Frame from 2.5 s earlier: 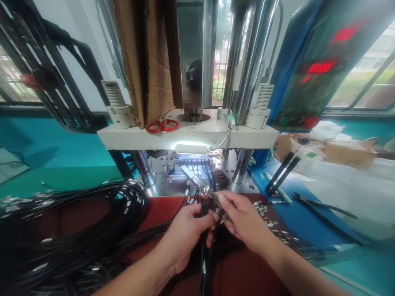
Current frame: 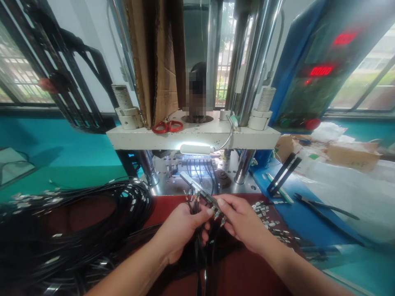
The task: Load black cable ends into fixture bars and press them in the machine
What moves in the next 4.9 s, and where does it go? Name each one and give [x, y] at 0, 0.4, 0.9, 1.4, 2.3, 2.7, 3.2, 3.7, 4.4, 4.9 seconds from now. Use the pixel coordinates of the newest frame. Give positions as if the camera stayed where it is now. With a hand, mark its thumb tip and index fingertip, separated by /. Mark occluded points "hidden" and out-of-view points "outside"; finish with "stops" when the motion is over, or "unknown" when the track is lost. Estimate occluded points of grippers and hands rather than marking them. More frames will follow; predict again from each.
left hand: [214, 208]/[211, 220] [197, 204]/[199, 207] [200, 200]/[203, 207] [209, 208]/[206, 216] [211, 205]/[208, 214] [194, 203]/[194, 204] [199, 201]/[197, 209] [201, 202]/[200, 212] [200, 202]/[200, 211] [186, 204]/[189, 209]

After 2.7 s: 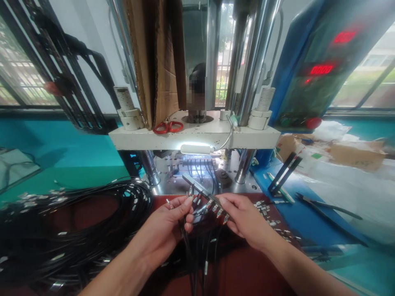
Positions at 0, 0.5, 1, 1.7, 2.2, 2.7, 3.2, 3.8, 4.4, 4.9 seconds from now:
left hand: [195, 203]/[195, 203] [200, 200]/[197, 208] [202, 202]/[201, 211] [201, 202]/[201, 210] [187, 203]/[190, 208] [195, 200]/[198, 206] [193, 199]/[198, 205] [196, 201]/[193, 211] [185, 201]/[186, 214] [181, 221]/[181, 222]

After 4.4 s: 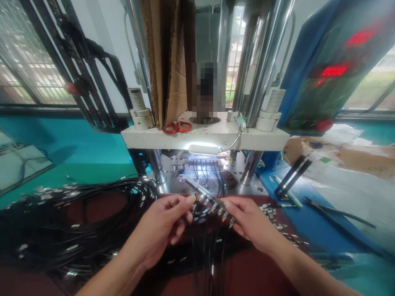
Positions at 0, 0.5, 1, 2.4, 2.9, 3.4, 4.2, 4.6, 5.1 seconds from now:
bunch of black cables: [206, 247] [203, 247] [204, 245] [209, 248] [209, 241] [208, 244] [208, 245] [208, 246] [213, 245]
left hand: [193, 199]/[193, 213] [189, 219]/[188, 220] [194, 200]/[197, 208] unknown
right hand: [224, 201]/[216, 205] [224, 202]/[215, 206] [224, 202]/[215, 205] [224, 201]/[216, 205] [228, 198]/[219, 200] [225, 199]/[217, 203] [225, 202]/[216, 203] [222, 204]/[213, 205] [231, 213]/[225, 211]

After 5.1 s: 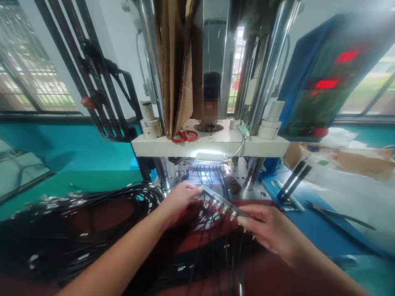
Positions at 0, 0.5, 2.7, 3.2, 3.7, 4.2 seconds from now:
metal fixture bar: [226, 203] [263, 230] [247, 222] stops
bunch of black cables: [222, 251] [244, 263] hidden [223, 243] stops
metal fixture bar: [207, 169] [207, 169] hidden [207, 191] [216, 198] [210, 198]
bunch of black cables: [212, 182] [214, 196] [223, 208] [159, 194] [107, 183] hidden
left hand: [206, 189]/[202, 194] [220, 178]/[223, 181] [232, 206]/[232, 210] unknown
right hand: [240, 218]/[233, 216] [280, 253]/[270, 250] unknown

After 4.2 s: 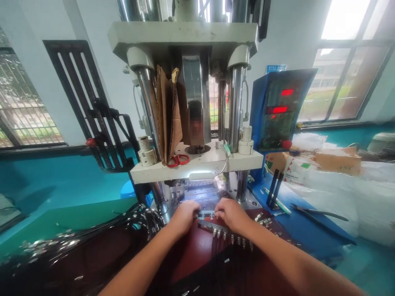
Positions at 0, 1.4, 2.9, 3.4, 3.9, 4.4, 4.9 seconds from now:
metal fixture bar: [227, 231] [235, 230] [202, 187] stops
bunch of black cables: [222, 257] [228, 262] [202, 226] [203, 223] [203, 221] stops
left hand: [197, 216]/[202, 215] [200, 226]/[206, 222] unknown
right hand: [218, 214]/[216, 216] [305, 255]/[294, 243] [214, 175]/[215, 172] unknown

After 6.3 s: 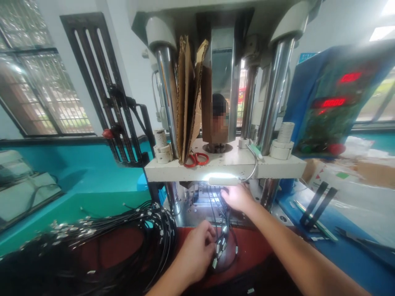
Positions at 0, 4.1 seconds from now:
left hand: [211, 247]/[216, 239] [214, 184]/[213, 179]
right hand: [223, 191]/[224, 189] [217, 194]/[220, 201]

